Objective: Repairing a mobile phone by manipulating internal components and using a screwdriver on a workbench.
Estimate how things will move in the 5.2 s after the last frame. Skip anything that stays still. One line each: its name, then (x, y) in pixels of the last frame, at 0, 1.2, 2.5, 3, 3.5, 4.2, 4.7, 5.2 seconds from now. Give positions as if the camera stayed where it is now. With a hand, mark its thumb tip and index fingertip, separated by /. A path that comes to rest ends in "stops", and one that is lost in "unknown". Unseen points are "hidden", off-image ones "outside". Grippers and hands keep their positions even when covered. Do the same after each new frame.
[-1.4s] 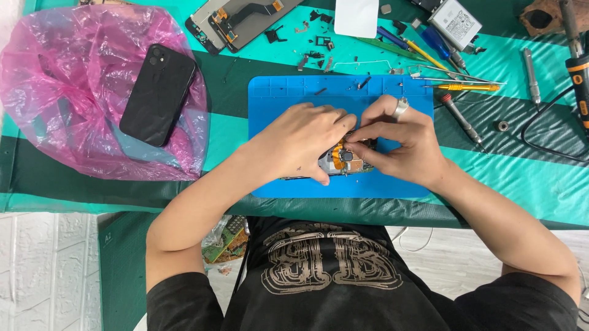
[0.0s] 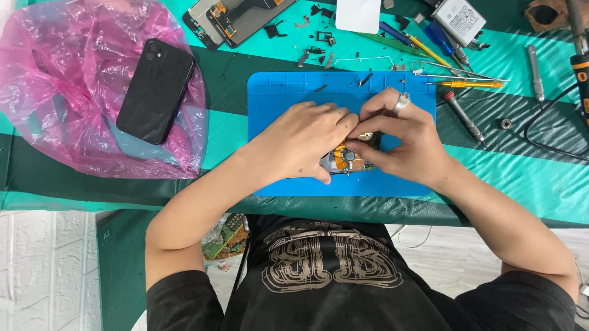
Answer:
opened phone chassis with exposed circuit board: (333, 156) (337, 158) (339, 159) (339, 160) (331, 153) (327, 147) (336, 148) (359, 159)
black precision screwdriver: hidden hidden hidden hidden hidden (406, 108) (456, 54) (400, 75)
left hand: (324, 184)/(348, 126) (348, 152)/(354, 139) (356, 146)/(351, 145) (353, 145)/(358, 145) (343, 135)/(345, 139) (345, 128)/(340, 125) (351, 131)/(351, 130) (366, 147)/(374, 131)
right hand: (348, 140)/(351, 136) (353, 143)/(358, 143) (353, 149)/(355, 138) (356, 150)/(356, 133) (382, 102)/(393, 90) (400, 112)/(390, 91) (468, 43)/(498, 15) (406, 76)/(435, 61)

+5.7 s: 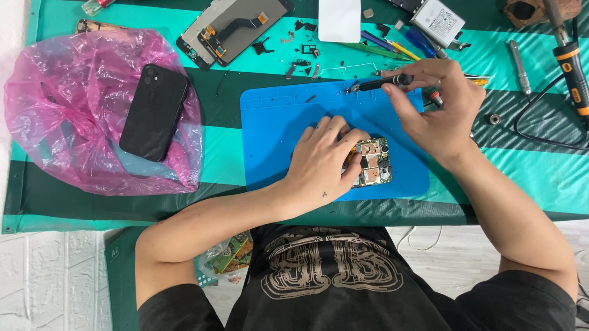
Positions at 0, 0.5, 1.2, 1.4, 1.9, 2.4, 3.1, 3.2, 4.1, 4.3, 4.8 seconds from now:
black precision screwdriver: (380, 84) (378, 83) (401, 68) (402, 67) (400, 69) (400, 71) (392, 85) (393, 85) (389, 94) (389, 95) (382, 104)
left hand: (358, 154)/(364, 139) (358, 156)/(361, 140) (358, 156)/(361, 140) (358, 156)/(361, 140) (358, 158)/(361, 141) (361, 152)/(359, 133) (349, 116)/(346, 114) (350, 117)/(346, 116) (347, 119)/(340, 123) stops
right hand: (386, 81)/(410, 70) (381, 85)/(407, 72) (407, 65)/(439, 56) (408, 65)/(440, 54) (406, 67)/(438, 56) (406, 68)/(439, 54) (410, 72)/(440, 55) (409, 73)/(438, 56) (399, 87)/(427, 67) (398, 90)/(429, 70) (391, 102)/(420, 81)

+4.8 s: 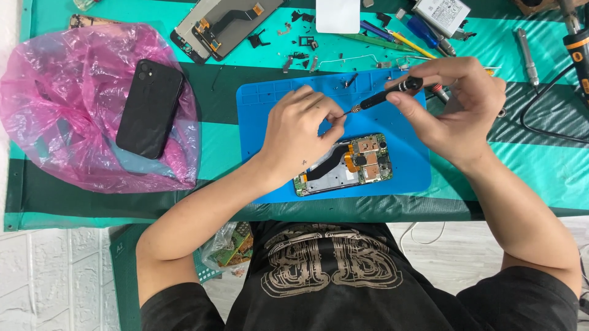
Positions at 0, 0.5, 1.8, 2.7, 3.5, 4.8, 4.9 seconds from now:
black precision screwdriver: (381, 97) (373, 117) (362, 130) stops
left hand: (344, 116)/(337, 121) (348, 120)/(339, 121) (333, 132)/(338, 139) (348, 154)/(345, 141) (347, 149)/(344, 142) (349, 156)/(341, 141) (348, 155)/(342, 142)
right hand: (390, 96)/(420, 73) (373, 123)/(396, 114) (358, 134)/(363, 116) (361, 133)/(366, 119) (353, 140)/(358, 121) (351, 138)/(353, 117) (352, 136)/(360, 118)

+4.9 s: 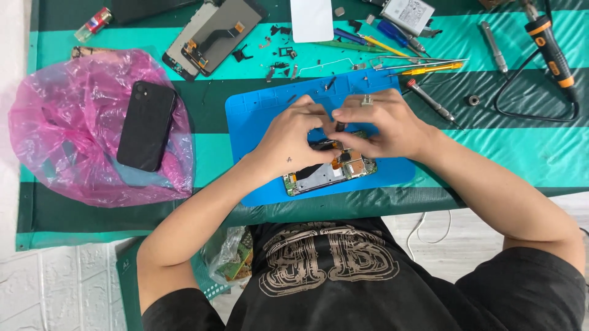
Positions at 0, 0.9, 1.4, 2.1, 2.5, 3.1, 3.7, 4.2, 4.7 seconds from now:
black precision screwdriver: (340, 127) (337, 127) (339, 125) (341, 128) (336, 124) (339, 87) (344, 83) (351, 80) (350, 83)
left hand: (333, 153)/(327, 141) (336, 152)/(325, 138) (334, 151)/(328, 138) (336, 150)/(330, 138) (332, 153)/(328, 139) (293, 103)/(293, 95) (301, 108)/(298, 95) (318, 109)/(311, 107) (316, 107)/(306, 109)
right hand: (332, 133)/(334, 114) (328, 133)/(327, 115) (331, 132)/(338, 113) (331, 134)/(341, 121) (335, 133)/(331, 109) (341, 88)/(354, 72) (347, 84)/(365, 67) (359, 80)/(385, 60) (357, 84)/(382, 63)

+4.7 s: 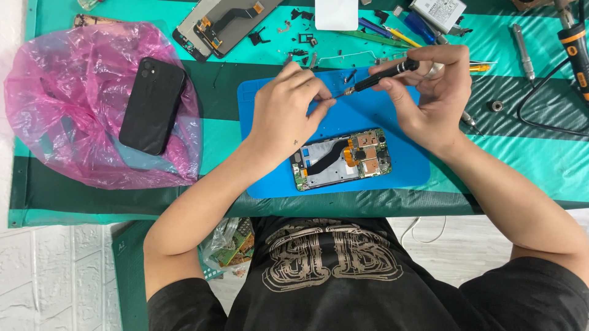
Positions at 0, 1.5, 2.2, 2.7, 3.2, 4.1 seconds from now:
black precision screwdriver: (377, 78) (384, 81) (378, 86) (373, 93) (366, 98) (366, 97)
left hand: (334, 100)/(324, 102) (343, 105)/(336, 106) (342, 107)/(337, 107) (331, 105)/(323, 104) (329, 109)/(317, 112) (356, 166)/(353, 163)
right hand: (385, 79)/(416, 60) (386, 83)/(422, 58) (372, 93)/(397, 75) (365, 105)/(370, 86) (358, 109)/(355, 98) (360, 92)/(362, 82)

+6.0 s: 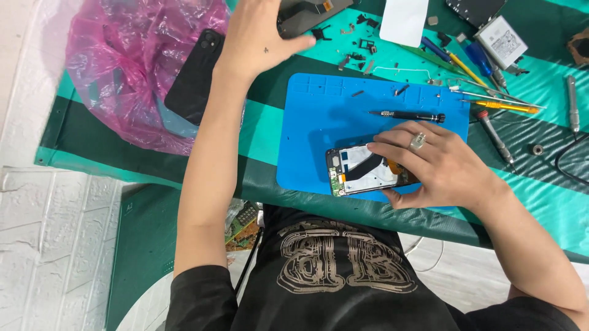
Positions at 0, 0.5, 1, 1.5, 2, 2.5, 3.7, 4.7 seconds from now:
opened phone chassis with exposed circuit board: (377, 167) (390, 145) (437, 100) (441, 99) (444, 96) (440, 96) (418, 104) (417, 102)
phone display panel with flex cable: (305, 12) (298, 8) outside (405, 56) (409, 60) (410, 60) hidden hidden
left hand: (312, 39)/outside (296, 33)/outside (316, 20)/outside (385, 70)/(387, 59) (387, 74)/(387, 63) (387, 70)/(386, 65) (380, 78)/(399, 39) (392, 88)/(407, 53)
right hand: (378, 189)/(371, 146) (388, 171)/(396, 121) (417, 133)/(483, 80) (421, 134)/(482, 84) (425, 129)/(484, 83) (422, 127)/(477, 85) (410, 128)/(435, 88) (411, 121)/(431, 88)

